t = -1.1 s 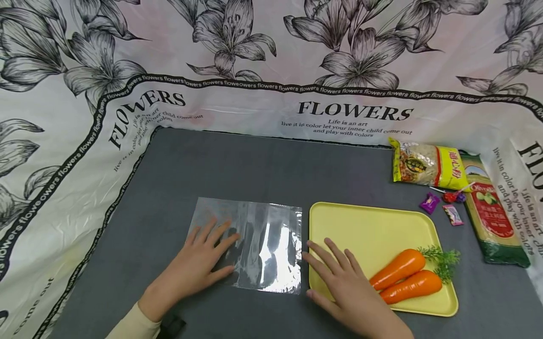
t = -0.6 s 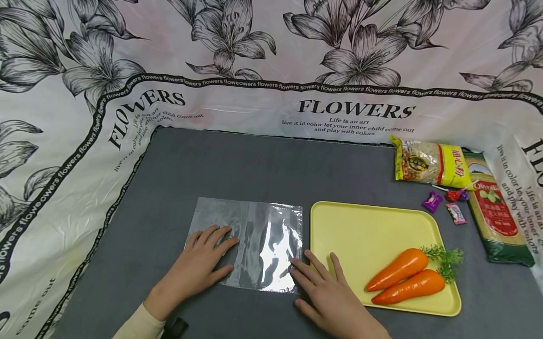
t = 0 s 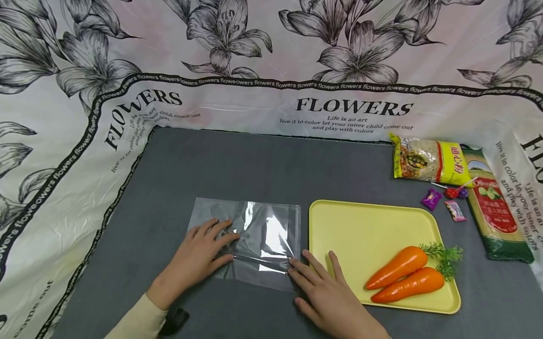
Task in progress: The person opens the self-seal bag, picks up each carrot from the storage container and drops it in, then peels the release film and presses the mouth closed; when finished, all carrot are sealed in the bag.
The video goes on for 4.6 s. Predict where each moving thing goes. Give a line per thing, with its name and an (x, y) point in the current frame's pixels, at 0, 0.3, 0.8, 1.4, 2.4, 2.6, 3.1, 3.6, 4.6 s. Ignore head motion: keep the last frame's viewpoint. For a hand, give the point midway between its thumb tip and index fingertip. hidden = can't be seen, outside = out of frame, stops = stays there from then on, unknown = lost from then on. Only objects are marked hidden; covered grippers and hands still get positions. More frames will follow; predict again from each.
clear self-seal plastic bag: (245, 244) (244, 243) (246, 242) (245, 242) (238, 252) (238, 252) (238, 253) (237, 253) (248, 250)
left hand: (241, 246) (238, 244) (236, 245) (232, 247) (260, 254) (256, 251) (254, 247) (248, 251) (247, 245)

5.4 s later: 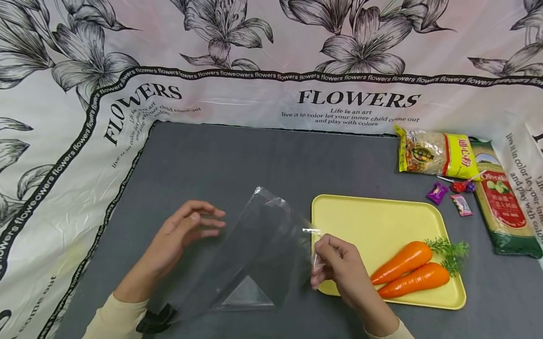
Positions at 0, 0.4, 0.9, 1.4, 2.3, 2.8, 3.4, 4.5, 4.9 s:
clear self-seal plastic bag: (248, 259) (245, 263) (241, 258) (230, 257) (235, 247) stops
orange carrot with green top: (406, 260) (406, 260) (406, 260) (406, 260) (406, 260) (400, 262) (387, 246) (286, 264) (268, 260)
left hand: (212, 211) (246, 250) (255, 252) (249, 249) (242, 237) (238, 235) (237, 233) (240, 232) (242, 231)
right hand: (318, 250) (301, 262) (302, 260) (288, 277) (304, 271) (408, 250) (398, 250) (301, 263) (295, 264)

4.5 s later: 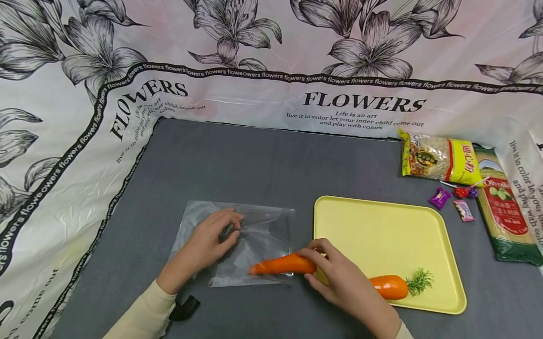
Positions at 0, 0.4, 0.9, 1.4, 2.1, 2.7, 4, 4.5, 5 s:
orange carrot with green top: (288, 265) (271, 260) (267, 257) (235, 255) (222, 254) stops
orange carrot with green top: (380, 287) (380, 287) (380, 287) (380, 287) (380, 287) (382, 290) (275, 237) (269, 236) (246, 231)
right hand: (304, 264) (298, 265) (313, 263) (285, 264) (298, 258) (394, 286) (300, 242) (314, 246) (289, 243)

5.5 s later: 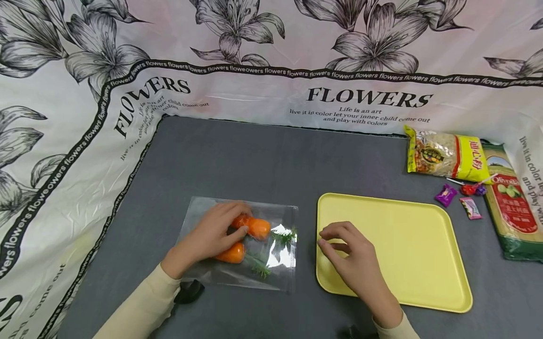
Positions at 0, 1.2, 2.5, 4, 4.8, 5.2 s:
clear self-seal plastic bag: (238, 243) (269, 228) (290, 269) (282, 257) (282, 266) (281, 266)
orange carrot with green top: (223, 254) (258, 237) (316, 296) (301, 274) stops
orange carrot with green top: (249, 226) (267, 226) (291, 295) (283, 277) stops
left hand: (255, 221) (267, 225) (255, 218) (264, 201) (272, 210) (277, 214)
right hand: (322, 239) (305, 259) (342, 240) (336, 202) (271, 208) (282, 209)

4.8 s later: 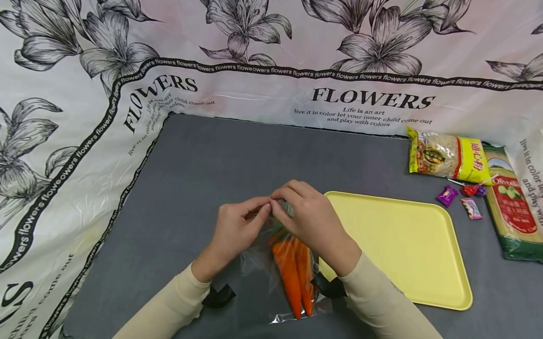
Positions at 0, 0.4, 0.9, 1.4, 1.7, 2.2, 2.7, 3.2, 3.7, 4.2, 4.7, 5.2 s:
clear self-seal plastic bag: (287, 259) (286, 260) (284, 255) (274, 254) (276, 253) (278, 257) (275, 254) (280, 249) (280, 254) stops
thin release film strip: hidden (280, 204) (311, 192) (371, 222) (402, 238) stops
left hand: (277, 205) (282, 209) (266, 199) (254, 195) (252, 196) (256, 203) (249, 202) (249, 193) (252, 196) (253, 197) (251, 201) (253, 202)
right hand: (277, 203) (288, 204) (350, 182) unknown

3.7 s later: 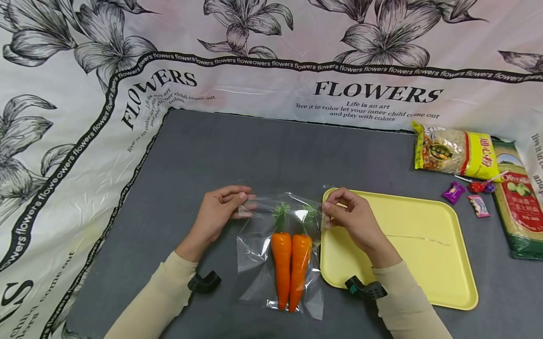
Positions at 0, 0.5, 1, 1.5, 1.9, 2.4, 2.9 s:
clear self-seal plastic bag: (281, 252) (280, 253) (281, 254) (280, 253) (279, 250) (278, 249) (275, 239)
orange carrot with green top: (300, 266) (300, 266) (301, 266) (299, 265) (297, 262) (296, 263) (294, 253)
orange carrot with green top: (282, 265) (282, 264) (283, 264) (281, 263) (279, 260) (278, 260) (277, 251)
right hand: (329, 206) (328, 204) (330, 204) (324, 206) (325, 199) (314, 206) (315, 195)

